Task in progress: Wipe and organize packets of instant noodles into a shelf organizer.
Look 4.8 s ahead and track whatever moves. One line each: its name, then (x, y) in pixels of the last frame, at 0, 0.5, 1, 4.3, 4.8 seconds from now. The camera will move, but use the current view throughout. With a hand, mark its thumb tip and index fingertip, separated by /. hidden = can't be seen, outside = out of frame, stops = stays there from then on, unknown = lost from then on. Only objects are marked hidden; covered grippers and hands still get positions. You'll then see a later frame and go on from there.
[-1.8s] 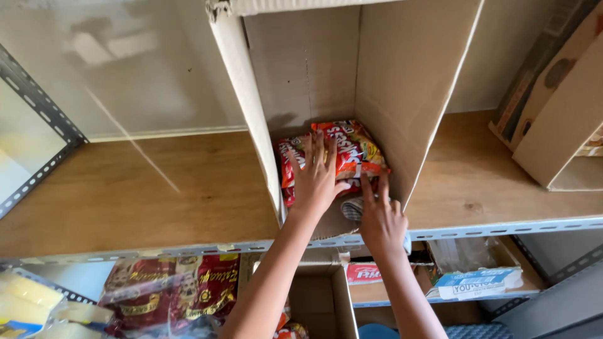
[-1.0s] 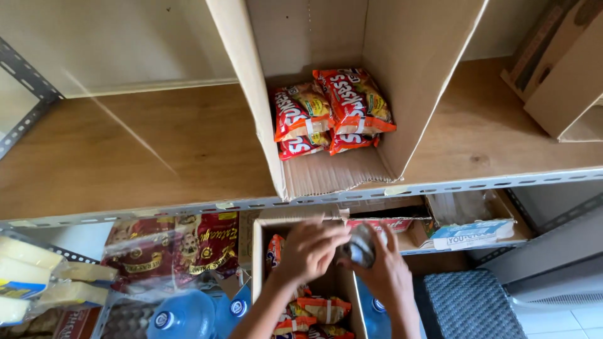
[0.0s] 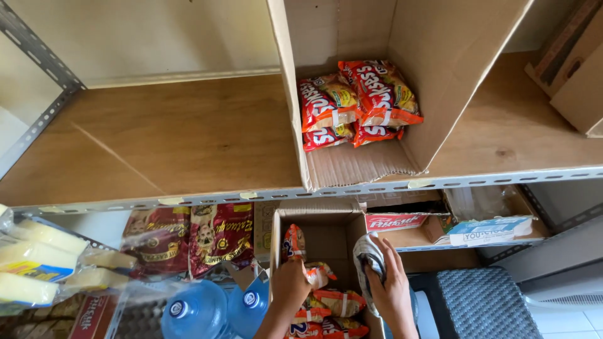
grey checked cloth: (368, 264) (332, 275) (336, 285) (353, 287) (351, 292)
orange instant noodle packet: (318, 275) (338, 248) (338, 246) hidden hidden
left hand: (302, 280)/(301, 274) (315, 271)/(316, 262) (318, 295)/(317, 287) unknown
right hand: (368, 267)/(374, 238) (320, 291)/(337, 258) (339, 288)/(344, 262) (329, 310)/(333, 282) (339, 294)/(345, 280)

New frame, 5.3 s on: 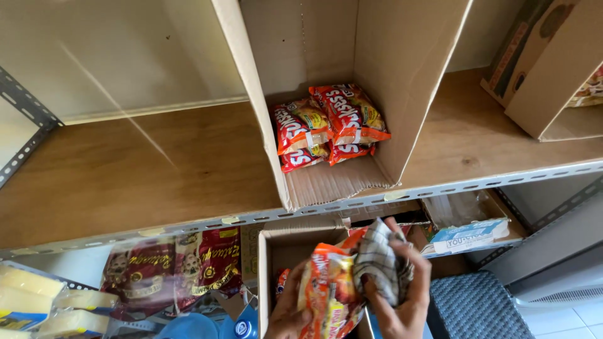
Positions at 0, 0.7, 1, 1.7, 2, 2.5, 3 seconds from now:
grey checked cloth: (382, 262) (344, 273) (347, 272) (388, 275) (379, 296) (362, 294) (374, 298)
orange instant noodle packet: (332, 287) (306, 265) (294, 264) (322, 271) (339, 281) (334, 274) (313, 276)
left hand: (308, 313)/(316, 259) (308, 303)/(292, 263) outside/(284, 305) (300, 292)/(302, 263) (339, 314)/(335, 259) (328, 313)/(313, 268) (315, 303)/(311, 267)
right hand: (368, 285)/(395, 248) (339, 292)/(341, 255) (330, 291)/(332, 271) (401, 286)/(394, 266) (363, 318)/(368, 290) (346, 307)/(346, 281) (382, 325)/(364, 289)

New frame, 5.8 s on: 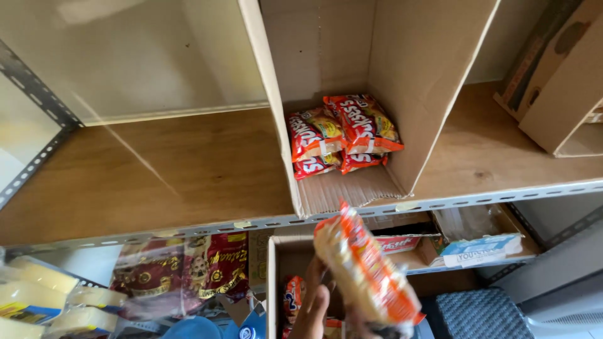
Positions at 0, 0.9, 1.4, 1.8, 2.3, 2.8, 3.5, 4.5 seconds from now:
grey checked cloth: hidden (337, 120) (391, 184) (369, 291) (396, 301) (401, 297) (338, 309) (403, 323)
orange instant noodle packet: hidden hidden hidden (343, 315) (346, 320) (336, 289) (337, 282) (349, 299)
left hand: (318, 267)/(327, 250) (334, 254)/(330, 226) (316, 271)/(311, 244) (335, 301)/(329, 275) (333, 304)/(332, 299) (331, 293)/(317, 295) (316, 312)/(310, 315) (303, 302)/(302, 301)

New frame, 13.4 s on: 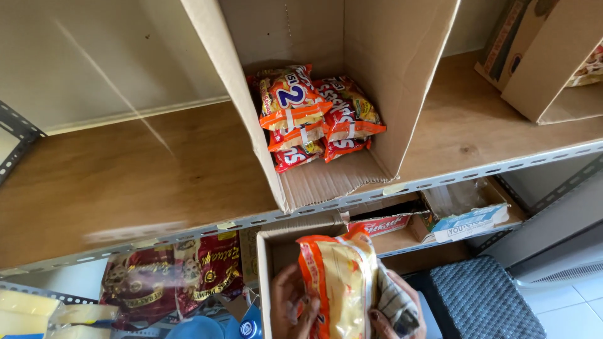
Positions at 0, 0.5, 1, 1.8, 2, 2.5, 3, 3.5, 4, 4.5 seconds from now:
grey checked cloth: (396, 303) (396, 271) (389, 308) (363, 304) (397, 287) (390, 276) (382, 164) (372, 120) (380, 88) (385, 133)
orange instant noodle packet: (337, 284) (347, 290) (341, 278) (330, 280) (342, 288) (350, 254) (354, 126) (338, 108) (338, 93) (348, 79)
right hand: (377, 304)/(388, 278) (387, 288)/(393, 257) (379, 327)/(383, 310) (352, 325)/(353, 307) (373, 304)/(384, 288) (362, 282)/(387, 260) (371, 182)/(352, 163) (360, 134)/(340, 112) (348, 93)/(340, 76) (366, 137)/(356, 109)

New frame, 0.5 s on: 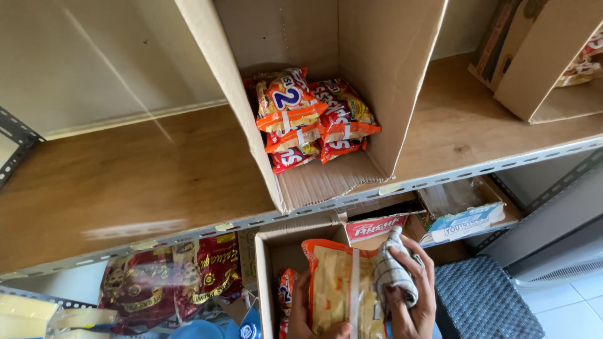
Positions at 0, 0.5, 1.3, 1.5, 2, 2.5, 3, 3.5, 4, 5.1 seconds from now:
grey checked cloth: (394, 271) (387, 308) (361, 305) (395, 287) (388, 276) (379, 165) (369, 121) (377, 89) (382, 133) (330, 291)
orange instant noodle packet: (345, 290) (339, 279) (329, 281) (340, 289) (348, 254) (351, 127) (335, 109) (335, 94) (344, 80) (344, 80)
left hand: outside/(313, 289) (329, 324)/(308, 292) (316, 321)/(327, 308) (319, 299)/(337, 292) (326, 250)/(327, 230) (339, 148)/(331, 127) (310, 152)/(296, 119) (312, 148)/(292, 120) (312, 155)/(313, 115) (299, 276)/(300, 278)
right hand: (385, 288)/(391, 257) (378, 328)/(381, 310) (350, 325)/(352, 308) (371, 305)/(382, 288) (360, 282)/(384, 260) (368, 182)/(350, 164) (357, 135)/(337, 112) (346, 94)/(337, 77) (364, 138)/(353, 110) (319, 307)/(326, 286)

